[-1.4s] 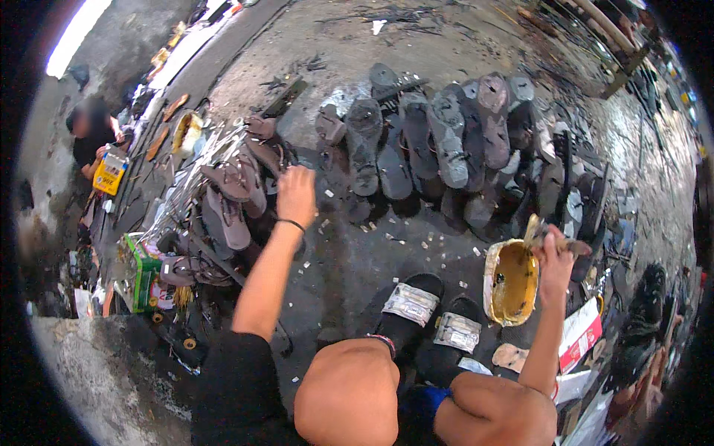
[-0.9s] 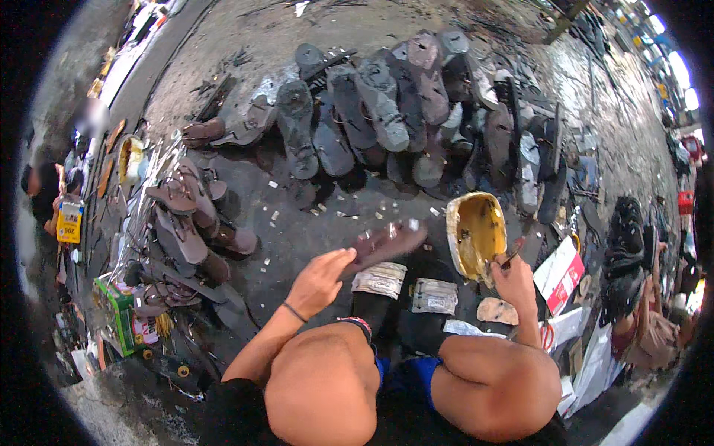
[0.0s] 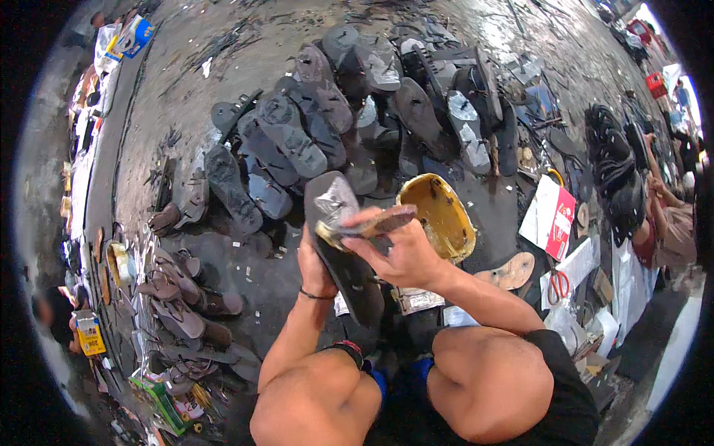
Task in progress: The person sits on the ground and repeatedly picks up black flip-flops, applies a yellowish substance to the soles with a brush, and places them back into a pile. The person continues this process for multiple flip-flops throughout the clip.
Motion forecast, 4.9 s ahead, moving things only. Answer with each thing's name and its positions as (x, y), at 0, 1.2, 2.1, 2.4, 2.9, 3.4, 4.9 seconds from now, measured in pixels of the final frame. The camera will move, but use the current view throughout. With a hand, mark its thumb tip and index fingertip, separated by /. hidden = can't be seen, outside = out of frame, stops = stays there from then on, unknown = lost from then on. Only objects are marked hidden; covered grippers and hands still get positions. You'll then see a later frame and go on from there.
wooden-handled glue brush: (366, 225) (373, 203) (357, 204) (315, 230) (489, 131) (492, 177) (427, 173)
dark flip-flop: (344, 251) (324, 207) (311, 175) (309, 174) (481, 72) (473, 84) (473, 84)
dark flip-flop: (156, 287) (156, 287) (156, 287) (156, 287) (156, 287) (156, 287) (354, 238)
left hand: (317, 217)/(344, 205) (294, 217)/(332, 207) (284, 186)/(326, 177) (279, 198)/(315, 196) (307, 228)/(304, 210) (244, 284)/(229, 267) (344, 226)/(365, 219)
right hand: (361, 218)/(363, 204) (355, 218)/(356, 206) (350, 205)/(353, 192) (320, 250)/(320, 236) (480, 120)/(477, 127) (481, 181)/(483, 175) (395, 191)/(400, 170)

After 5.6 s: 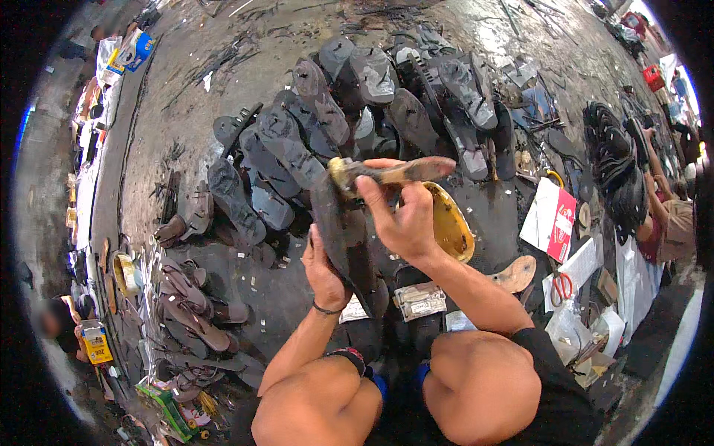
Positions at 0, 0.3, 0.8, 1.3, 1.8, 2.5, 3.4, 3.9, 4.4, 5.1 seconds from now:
wooden-handled glue brush: (388, 174) (407, 191) (386, 194) (388, 189) (447, 198) (480, 236) (366, 195) (384, 201) (369, 192) (365, 211)
dark flip-flop: (344, 240) (327, 284) (283, 204) (282, 200) (243, 188) stops
dark flip-flop: (189, 290) (189, 290) (189, 290) (189, 290) (189, 290) (345, 273) (354, 271) (324, 281) (307, 197) (290, 204)
left hand: (300, 228)/(325, 214) (298, 273)/(330, 269) (262, 211)/(301, 203) (257, 214)/(295, 200) (224, 246)/(213, 240) (343, 310)/(335, 283) (306, 228)/(336, 215) (287, 262)/(315, 248) (269, 211)/(314, 196) (248, 210)/(289, 196)
right hand: (356, 198)/(361, 183) (389, 197)/(383, 194) (356, 222)/(357, 212) (357, 210)/(360, 200) (422, 209)/(424, 197) (465, 261)/(479, 257) (352, 210)/(356, 196) (376, 206)/(367, 201) (346, 210)/(348, 196) (352, 224)/(354, 212)

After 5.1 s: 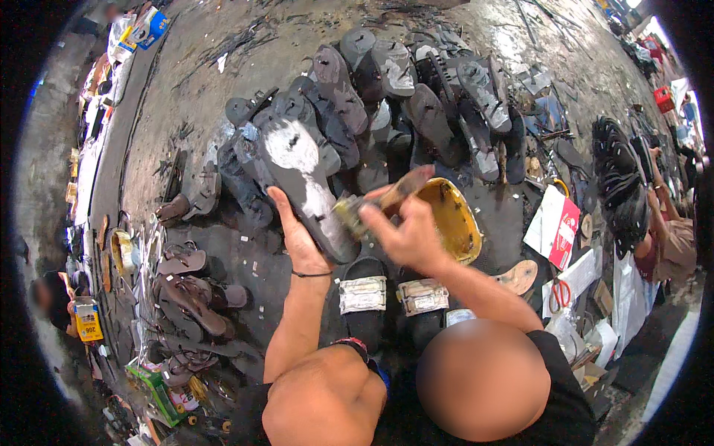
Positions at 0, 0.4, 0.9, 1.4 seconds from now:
wooden-handled glue brush: (382, 201) (396, 219) (386, 114) (467, 196)
dark flip-flop: (307, 187) (303, 177) (364, 75) (354, 78)
left hand: (263, 191)/(306, 180) (271, 187)/(313, 171) (320, 256)/(325, 243) (195, 262)/(190, 252)
right hand: (368, 212)/(370, 200) (367, 243)/(367, 235) (373, 100)/(373, 108) (454, 205)/(459, 197)

